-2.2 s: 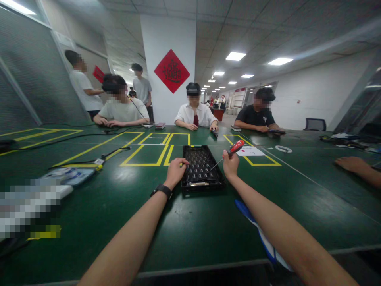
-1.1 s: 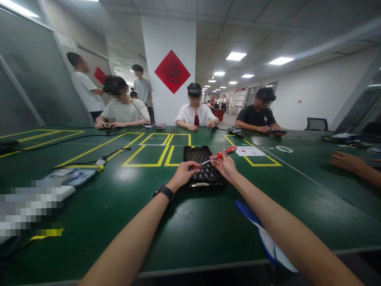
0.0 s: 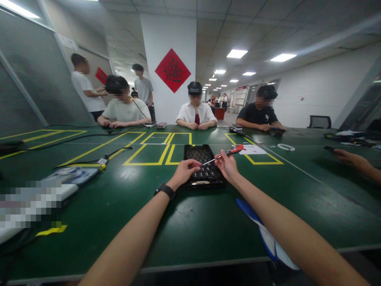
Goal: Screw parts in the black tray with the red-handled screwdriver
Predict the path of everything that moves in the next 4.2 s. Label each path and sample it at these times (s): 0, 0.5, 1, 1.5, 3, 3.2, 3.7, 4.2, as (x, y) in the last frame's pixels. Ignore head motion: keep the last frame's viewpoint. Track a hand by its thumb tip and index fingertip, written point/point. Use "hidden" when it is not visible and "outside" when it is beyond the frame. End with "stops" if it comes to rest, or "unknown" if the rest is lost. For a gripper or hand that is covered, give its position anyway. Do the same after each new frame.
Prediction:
left hand: (200, 168)/(201, 165) (200, 168)/(202, 166) (199, 169)/(201, 166) (203, 167)/(203, 171) (202, 166)/(204, 176) stops

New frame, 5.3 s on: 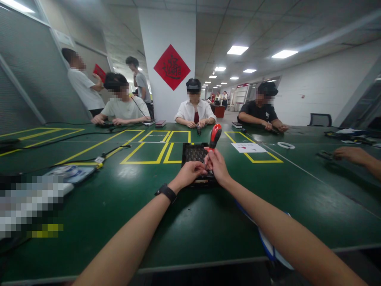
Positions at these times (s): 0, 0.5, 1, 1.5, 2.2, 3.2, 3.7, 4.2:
red and black handled screwdriver: (212, 145) (212, 147) (208, 147) (210, 146) (211, 145) (213, 145) (212, 146) (226, 145)
left hand: (207, 173)/(207, 172) (206, 171)/(206, 173) (205, 172)/(203, 173) (206, 172)/(204, 171) (205, 170)/(206, 172) (205, 171)/(204, 171) (205, 172)/(204, 171) (192, 159)/(196, 154)
right hand: (212, 151)/(206, 149) (213, 152)/(207, 148) (213, 152)/(206, 149) (212, 153)/(207, 148) (215, 151)/(208, 147) (214, 151)/(209, 147) (214, 151)/(209, 147) (222, 146)/(220, 146)

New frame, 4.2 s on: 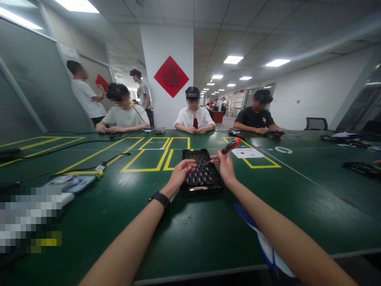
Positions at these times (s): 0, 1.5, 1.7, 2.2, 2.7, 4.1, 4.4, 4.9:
red and black handled screwdriver: (224, 152) (223, 158) (223, 157) (222, 156) (221, 154) (219, 155) stops
left hand: (192, 166)/(195, 161) (200, 175)/(201, 173) (200, 175)/(201, 173) (201, 177)/(203, 172) (200, 178)/(203, 173) (204, 174)/(206, 182) (205, 175)/(207, 184) (205, 175)/(206, 185)
right hand: (220, 153)/(218, 152) (222, 157)/(219, 158) (221, 156)/(219, 158) (221, 156)/(219, 157) (219, 157)/(217, 157) (218, 158)/(216, 158) (217, 159)/(214, 158) (215, 160)/(213, 159)

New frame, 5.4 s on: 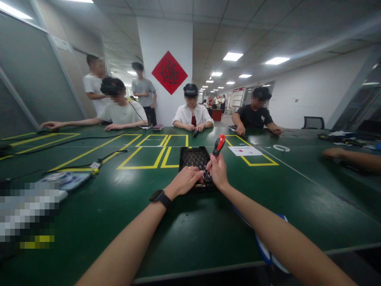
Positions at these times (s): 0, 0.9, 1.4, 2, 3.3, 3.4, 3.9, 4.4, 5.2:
red and black handled screwdriver: (215, 154) (225, 153) (223, 153) (210, 151) (208, 151) (207, 152) (205, 152) stops
left hand: (203, 173)/(203, 184) (203, 172)/(204, 182) (199, 172)/(197, 174) (204, 175)/(205, 176) (204, 176)/(202, 175) stops
right hand: (213, 157)/(211, 157) (222, 154)/(221, 157) (220, 153)/(218, 156) (211, 156)/(206, 154) (206, 159)/(201, 160) (205, 160)/(201, 161) (204, 160)/(201, 162) stops

